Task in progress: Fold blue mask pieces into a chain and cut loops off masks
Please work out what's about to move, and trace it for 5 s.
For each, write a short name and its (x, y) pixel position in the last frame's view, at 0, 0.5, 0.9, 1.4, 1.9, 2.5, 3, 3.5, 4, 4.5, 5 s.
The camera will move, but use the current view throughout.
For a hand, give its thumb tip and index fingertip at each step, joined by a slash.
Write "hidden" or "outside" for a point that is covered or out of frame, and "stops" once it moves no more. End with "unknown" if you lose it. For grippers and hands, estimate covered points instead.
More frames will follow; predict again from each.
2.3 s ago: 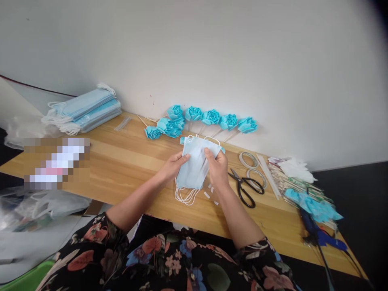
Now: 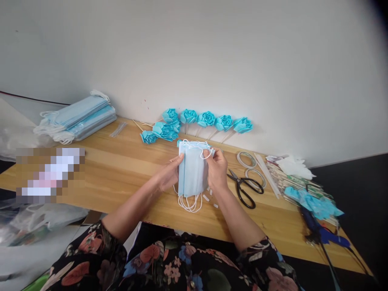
small stack of blue face masks: (190, 171) (191, 171) (156, 150) (152, 163) (157, 171) stops
single blue face mask: (195, 171) (195, 169) (189, 162) (189, 162) (193, 166) (210, 171) (231, 176) (223, 179) (219, 176) (233, 171) (233, 171)
left hand: (186, 153)/(194, 156) (196, 169)/(197, 162) (158, 144)/(157, 137) (151, 155)/(154, 143) (182, 161)/(192, 171) (207, 178)/(207, 172) (198, 163)/(199, 164) (214, 154)/(216, 160) (225, 176)/(223, 166) (161, 163)/(161, 162) (134, 138)/(140, 132)
right hand: (205, 150)/(208, 153) (206, 151)/(207, 155) (218, 148)/(215, 140) (193, 182)/(192, 184) (206, 178)/(204, 180) (225, 165)/(220, 163) (244, 161)/(237, 163) (234, 164)/(227, 164) (232, 164)/(226, 163) (245, 160)/(256, 149) (192, 160)/(185, 153)

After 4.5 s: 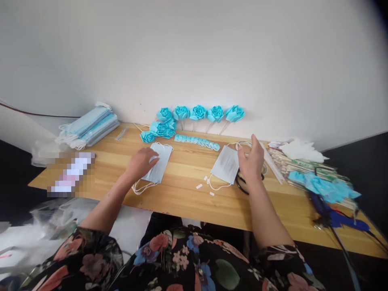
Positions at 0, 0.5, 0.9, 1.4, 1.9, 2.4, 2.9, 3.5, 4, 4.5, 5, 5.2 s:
blue mask rose on a stick: (148, 137) (148, 137) (148, 137) (151, 138) (161, 140) stops
left hand: (158, 158)/(159, 158) (134, 139)/(140, 133) (142, 136)/(147, 133) (143, 137)/(146, 139) (155, 139)/(155, 143) (157, 137)/(157, 142) (148, 135)/(151, 134) (162, 128)/(156, 117) (162, 126)/(160, 117) (158, 124)/(155, 118) (154, 114)/(156, 112) (160, 111)/(162, 110)
right hand: (239, 148)/(249, 135) (187, 153)/(180, 147) (158, 138)/(148, 133) (160, 128)/(151, 123) (161, 129)/(154, 123) (158, 135)/(150, 124) (188, 162)/(180, 154) (173, 149)/(170, 137) (169, 146)/(168, 135) (176, 144)/(173, 136) (177, 136)/(174, 125) (175, 132)/(172, 120)

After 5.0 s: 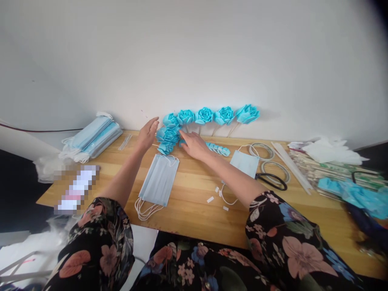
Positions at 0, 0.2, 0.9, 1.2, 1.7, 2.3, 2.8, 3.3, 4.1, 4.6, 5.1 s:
small stack of blue face masks: (159, 179) (159, 179) (159, 179) (159, 179) (159, 179) (160, 179) (154, 187) (151, 185) stops
single blue face mask: (243, 167) (243, 167) (243, 167) (243, 167) (243, 167) (243, 167) (244, 172) (226, 176) (215, 169) (209, 175) (209, 177)
left hand: (157, 121)/(159, 118) (163, 118)/(165, 116) (154, 122)/(160, 124) (147, 127)/(152, 127) (154, 147)/(157, 145) (162, 180)/(164, 178) (157, 187)/(160, 185) (214, 161)/(230, 173) (222, 173)/(217, 169) (216, 173)/(212, 174) (217, 178)/(211, 177)
right hand: (182, 143)/(178, 131) (180, 139)/(176, 126) (187, 142)/(183, 142) (191, 149)/(187, 147) (226, 194)/(214, 188) (259, 201)/(247, 193) (250, 186)/(244, 185) (234, 198)/(225, 197) (222, 159)/(222, 163) (222, 164)/(225, 174) (220, 166)/(223, 175)

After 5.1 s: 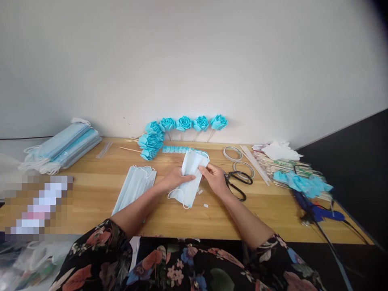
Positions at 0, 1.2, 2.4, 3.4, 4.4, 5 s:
single blue face mask: (190, 178) (188, 181) (187, 179) (182, 172) (181, 165) (183, 165)
black-handled scissors: (235, 182) (235, 182) (235, 182) (231, 180) (213, 176) (210, 179)
left hand: (196, 178)/(192, 178) (196, 175)/(193, 174) (194, 173)/(191, 173) (191, 170)/(185, 169) (189, 166)/(184, 164) (191, 171)/(186, 170)
right hand: (199, 167)/(202, 174) (200, 166)/(204, 178) (205, 176)/(202, 173) (236, 185)/(233, 176) (209, 183)/(203, 169) (207, 178)/(200, 180)

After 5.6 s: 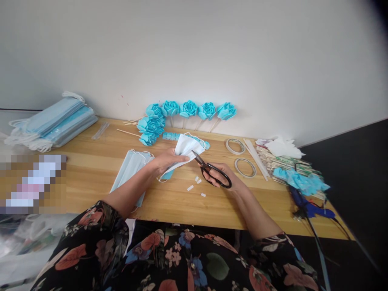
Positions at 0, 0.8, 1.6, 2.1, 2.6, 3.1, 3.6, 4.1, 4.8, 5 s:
single blue face mask: (184, 154) (183, 154) (183, 153) (182, 154) (183, 155) (182, 155) (185, 161) (185, 164) (189, 172) (189, 174)
black-handled scissors: (212, 171) (212, 171) (211, 171) (215, 172) (231, 182) stops
left hand: (193, 159)/(187, 157) (191, 159)/(186, 158) (191, 159)/(185, 159) (191, 156)/(184, 158) (192, 154)/(187, 155) (188, 147)/(187, 145) (190, 150)/(186, 147) (175, 136)/(173, 127) (191, 153)/(186, 155) (191, 155)/(184, 158)
right hand: (209, 171)/(198, 170) (212, 169)/(198, 168) (210, 170)/(197, 168) (209, 174)/(203, 165) (223, 170)/(220, 162) (186, 155)/(190, 159) (191, 156)/(194, 163) (192, 156)/(197, 164) (190, 157)/(191, 162) (189, 159)/(191, 164)

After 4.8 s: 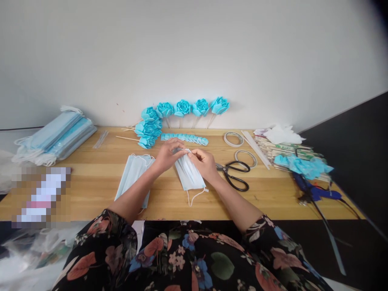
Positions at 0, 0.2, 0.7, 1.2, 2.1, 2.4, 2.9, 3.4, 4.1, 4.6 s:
thin white nose wire strip: hidden hidden hidden hidden (175, 144) (152, 124) (155, 161) (181, 155) hidden hidden
left hand: (189, 150)/(185, 153) (190, 153)/(183, 156) (187, 151)/(183, 152) (188, 153)/(183, 156) (184, 148)/(180, 150) (140, 113)/(141, 120) (157, 145)/(154, 150) (186, 147)/(181, 151) (115, 121)/(115, 127) (109, 137)/(104, 140)
right hand: (189, 155)/(191, 160) (188, 156)/(190, 162) (188, 155)/(188, 159) (188, 155)/(190, 159) (186, 158)/(189, 162) (186, 157)/(189, 161) (188, 154)/(187, 154) (182, 162)/(183, 165) (182, 163)/(182, 166) (184, 160)/(185, 165)

